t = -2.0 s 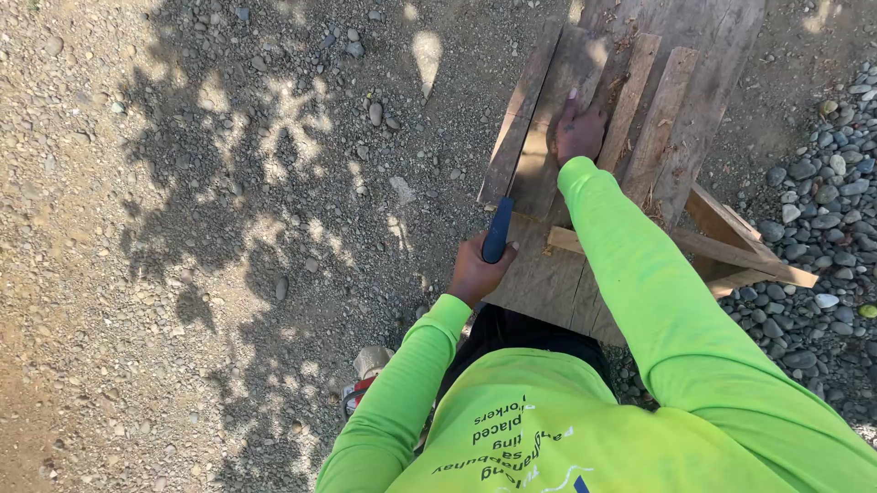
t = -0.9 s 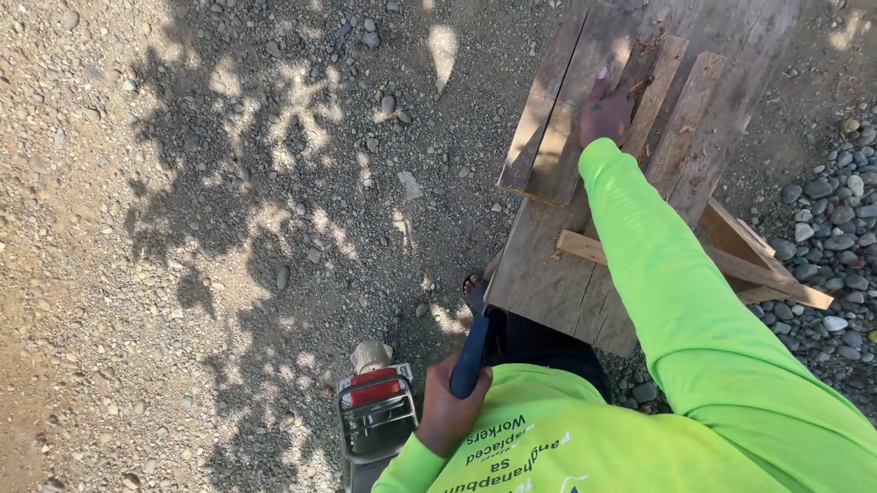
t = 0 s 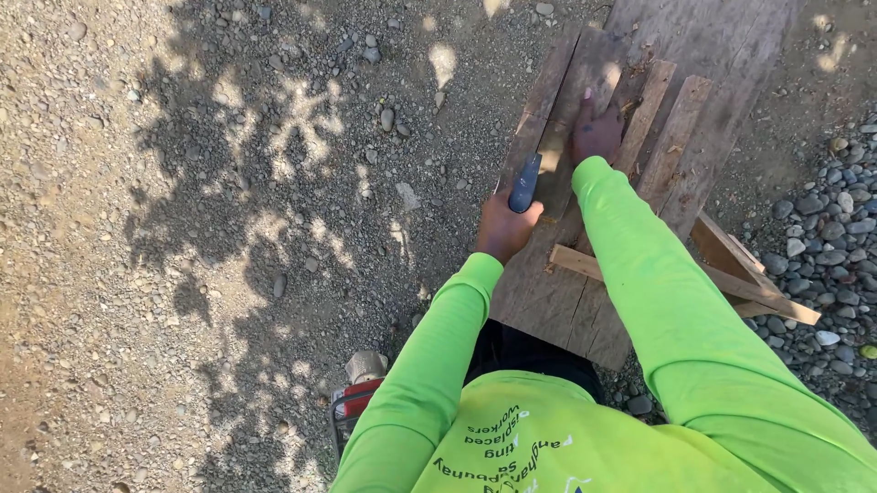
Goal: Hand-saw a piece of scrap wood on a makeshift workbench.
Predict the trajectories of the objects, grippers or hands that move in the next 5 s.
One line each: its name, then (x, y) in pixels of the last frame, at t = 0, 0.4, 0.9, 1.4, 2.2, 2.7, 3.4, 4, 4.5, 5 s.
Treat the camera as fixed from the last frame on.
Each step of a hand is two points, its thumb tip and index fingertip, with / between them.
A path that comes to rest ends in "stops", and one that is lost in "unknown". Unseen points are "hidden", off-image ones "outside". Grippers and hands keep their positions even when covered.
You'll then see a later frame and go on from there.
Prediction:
hand saw with blue handle: (529, 173) (479, 308) (513, 201) (513, 216) (529, 174) (505, 231) (508, 224) (514, 227) (514, 226) (465, 362)
left hand: (540, 206)/(528, 205) (489, 344)/(479, 351) (524, 233)/(509, 241) (524, 247)/(511, 254) (538, 207)/(521, 215) (513, 268)/(500, 274) (516, 260)/(502, 267) (522, 261)/(510, 266) (522, 262)/(511, 265) (476, 405)/(463, 410)
right hand: (587, 90)/(608, 99) (586, 91)/(609, 105) (585, 94)/(607, 109) (588, 91)/(612, 99) (589, 93)/(613, 101) (588, 92)/(610, 105) (587, 93)/(612, 103) (565, 141)/(590, 150) stops

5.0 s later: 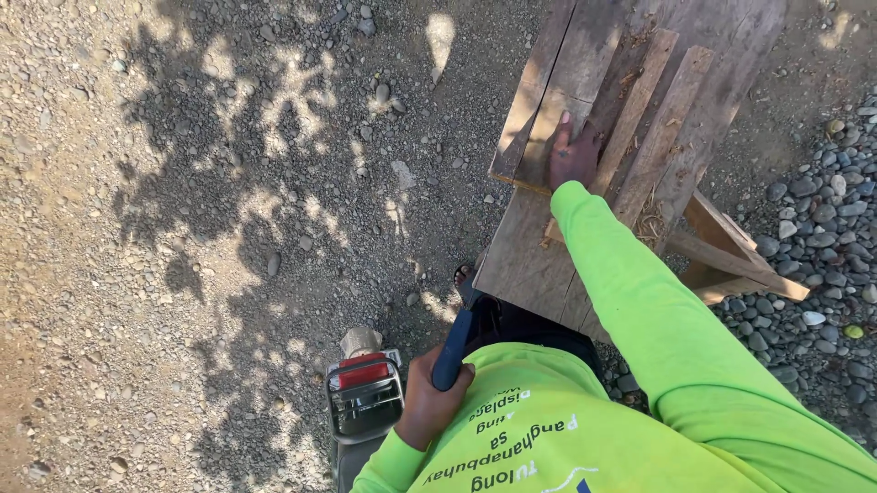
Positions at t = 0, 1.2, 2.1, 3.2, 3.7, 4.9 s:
hand saw with blue handle: (460, 326) (454, 323) (484, 241) (491, 233) (489, 229) (517, 173)
left hand: (471, 367)/(457, 373) (464, 367)/(453, 373) (489, 280)/(478, 286) (498, 272)/(485, 280) (497, 265)/(482, 272) (525, 208)/(509, 214)

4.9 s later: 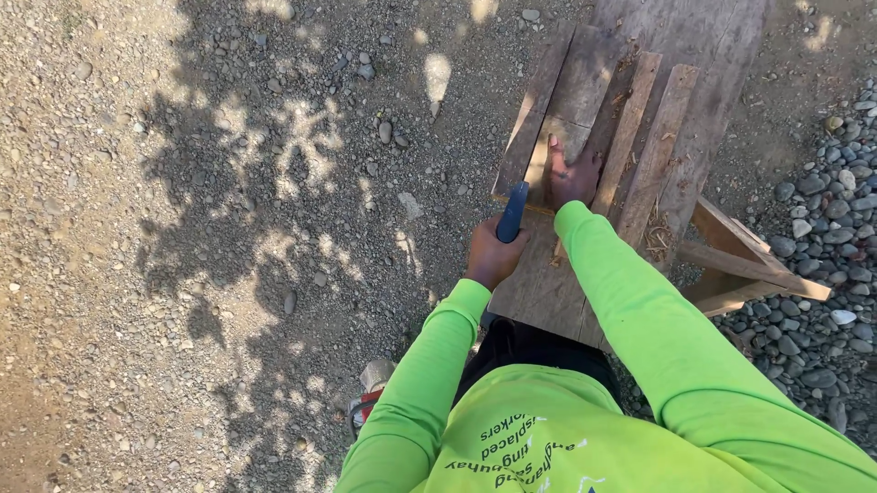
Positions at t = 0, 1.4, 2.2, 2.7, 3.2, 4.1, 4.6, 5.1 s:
hand saw with blue handle: (518, 199) (535, 180) (492, 243) (525, 150) (527, 139) (521, 149) (527, 144) (527, 155)
left hand: (528, 231)/(513, 239) (549, 193)/(538, 201) (501, 280)/(487, 288) (542, 163)/(526, 166) (539, 152)/(521, 138) (532, 159)/(520, 139) (534, 161)/(520, 141) (540, 166)/(525, 166)
right hand: (552, 138)/(585, 144) (533, 141)/(575, 138) (550, 139)/(585, 137) stops

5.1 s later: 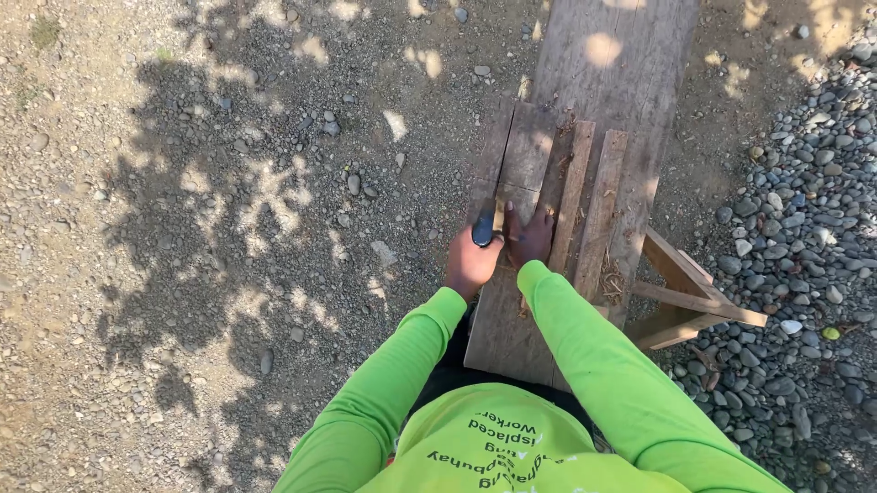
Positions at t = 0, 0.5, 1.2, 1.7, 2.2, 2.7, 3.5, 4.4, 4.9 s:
hand saw with blue handle: (485, 223) (480, 234) (465, 304) (473, 264) (445, 355) (486, 227) (478, 272) (436, 369) (486, 194)
left hand: (497, 234)/(484, 233) (499, 248)/(488, 252) (479, 337)/(467, 345) (489, 287)/(476, 293) (457, 399)/(446, 407) (498, 253)/(487, 255) (488, 302)/(478, 306) (448, 419)/(435, 428) (502, 209)/(497, 222)

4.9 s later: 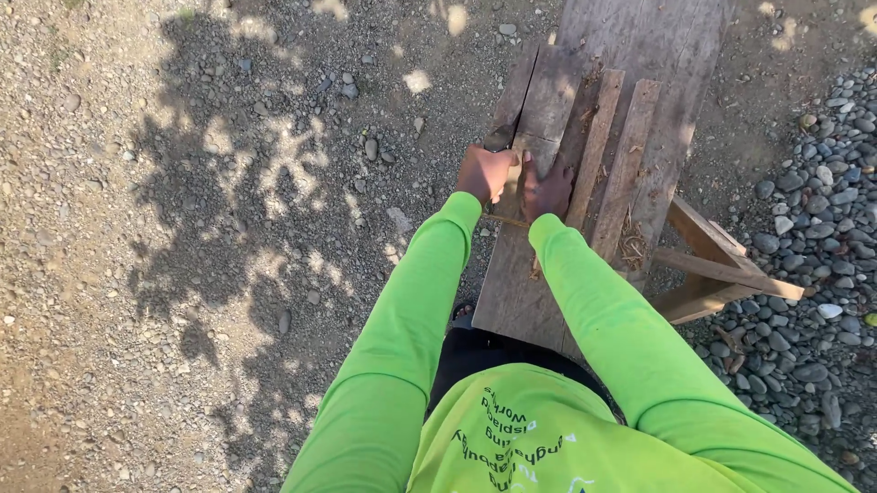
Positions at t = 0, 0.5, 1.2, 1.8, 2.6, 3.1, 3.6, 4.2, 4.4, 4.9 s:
hand saw with blue handle: (497, 141) (433, 326) (498, 150) (500, 140) (507, 149) (446, 290) (504, 148) (454, 289) (476, 212) (499, 155)
left hand: (515, 157)/(509, 172) (441, 374)/(425, 384) (522, 157)/(514, 174) (527, 153)/(515, 168) (521, 166)/(507, 167) (456, 340)/(442, 349) (523, 161)/(510, 166) (465, 342)/(447, 351) (488, 237)/(477, 242) (515, 171)/(506, 175)

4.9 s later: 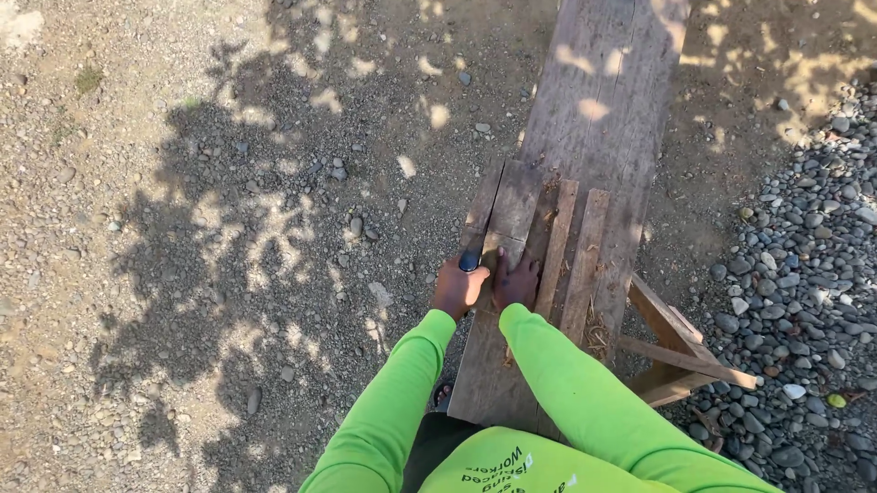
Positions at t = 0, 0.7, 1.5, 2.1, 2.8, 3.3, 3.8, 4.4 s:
hand saw with blue handle: (471, 255) (428, 373) (470, 262) (415, 407) (474, 267) (459, 304) (419, 423) (457, 302)
left hand: (485, 270)/(478, 272) (434, 423)/(426, 427) (483, 277)/(476, 280) (421, 464)/(405, 470) (485, 289)/(476, 297) (472, 327)/(462, 337) (428, 484)/(415, 488) (466, 329)/(456, 338)

